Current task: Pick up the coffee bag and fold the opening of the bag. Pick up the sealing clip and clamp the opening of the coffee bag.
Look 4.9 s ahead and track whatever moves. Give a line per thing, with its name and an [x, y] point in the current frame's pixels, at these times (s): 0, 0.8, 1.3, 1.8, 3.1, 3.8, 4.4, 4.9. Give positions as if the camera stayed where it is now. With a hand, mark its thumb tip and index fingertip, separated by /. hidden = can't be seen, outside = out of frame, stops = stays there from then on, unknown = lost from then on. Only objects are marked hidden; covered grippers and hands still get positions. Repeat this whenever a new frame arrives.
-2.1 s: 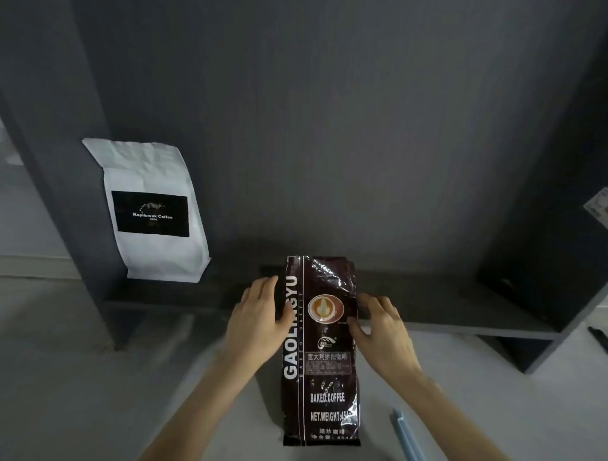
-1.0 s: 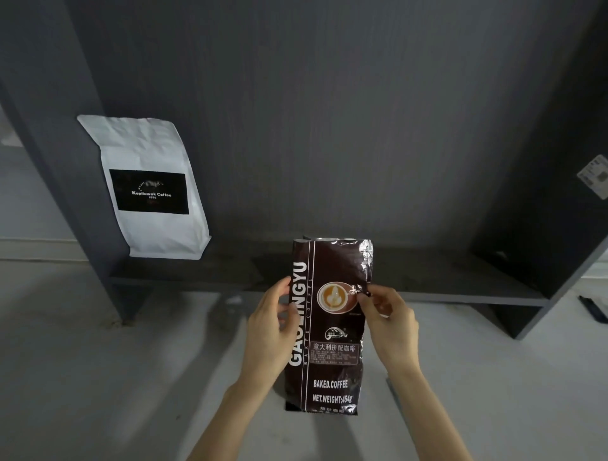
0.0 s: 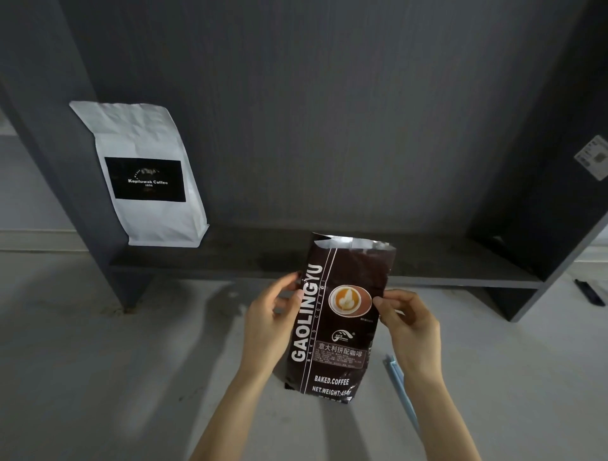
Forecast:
dark brown coffee bag: [336, 323] [333, 346] stops
light blue sealing clip: [405, 397] [405, 397] [405, 397] [405, 397] [418, 407] [414, 392] [377, 330] [352, 347]
left hand: [301, 289]/[302, 272] [287, 298]/[314, 291] [307, 308]/[317, 279] [306, 319]/[311, 296] [303, 319]/[307, 309] [300, 325]/[297, 297] [302, 302]/[321, 313] [300, 295]/[313, 319]
right hand: [374, 298]/[383, 297] [392, 312]/[372, 311] [365, 322]/[370, 291] [367, 332]/[371, 315] [402, 396]/[410, 377] [414, 398]/[408, 380] [371, 334]/[367, 310] [350, 347]/[342, 320]

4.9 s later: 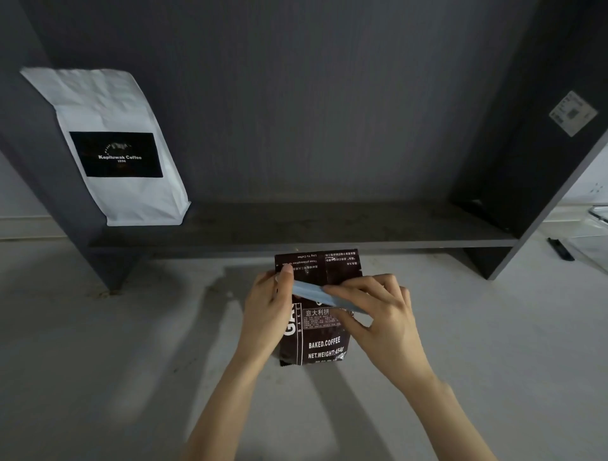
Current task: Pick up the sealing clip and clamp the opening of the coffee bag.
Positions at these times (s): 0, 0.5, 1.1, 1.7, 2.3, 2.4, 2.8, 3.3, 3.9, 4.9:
light blue sealing clip: [333, 298] [331, 296] [335, 294] [392, 260] [328, 267] [321, 271] [318, 272] [315, 272] [318, 273] [320, 277]
left hand: [285, 261]/[299, 284] [277, 262]/[298, 278] [279, 263]/[303, 272] [291, 288]/[287, 245] [291, 298]/[263, 252] [291, 299]/[270, 253] [290, 296]/[278, 255] [285, 280]/[288, 265] [281, 279]/[285, 266] [283, 279]/[285, 275]
right hand: [334, 307]/[327, 283] [346, 305]/[336, 288] [369, 303]/[362, 297] [418, 272]/[414, 266] [353, 270]/[351, 251] [347, 270]/[344, 254] [345, 271]/[343, 258] [322, 260]/[317, 235] [288, 271]/[289, 259] [290, 271]/[292, 260]

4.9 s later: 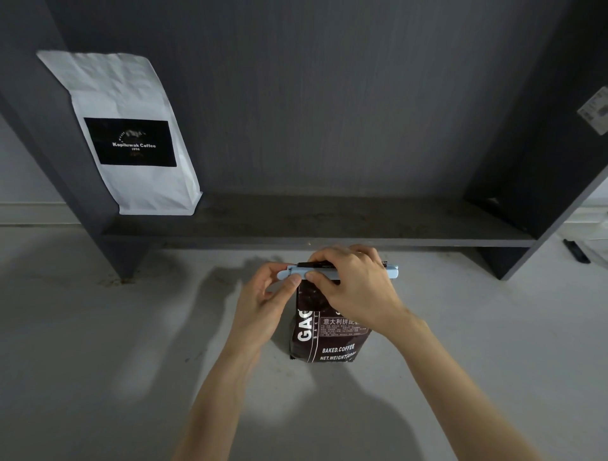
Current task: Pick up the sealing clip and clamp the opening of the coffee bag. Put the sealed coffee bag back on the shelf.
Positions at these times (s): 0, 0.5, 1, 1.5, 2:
dark brown coffee bag: [330, 316] [330, 301] [326, 296] [299, 233] [239, 153]
light blue sealing clip: [338, 273] [327, 254] [322, 247] [294, 179] [234, 100]
left hand: [298, 274]/[301, 269] [305, 308]/[300, 268] [303, 318]/[296, 284] [272, 257]/[267, 221] [214, 170]/[205, 141]
right hand: [307, 266]/[308, 254] [381, 260]/[391, 233] [357, 320]/[350, 300] [331, 260]/[328, 239] [271, 179]/[272, 165]

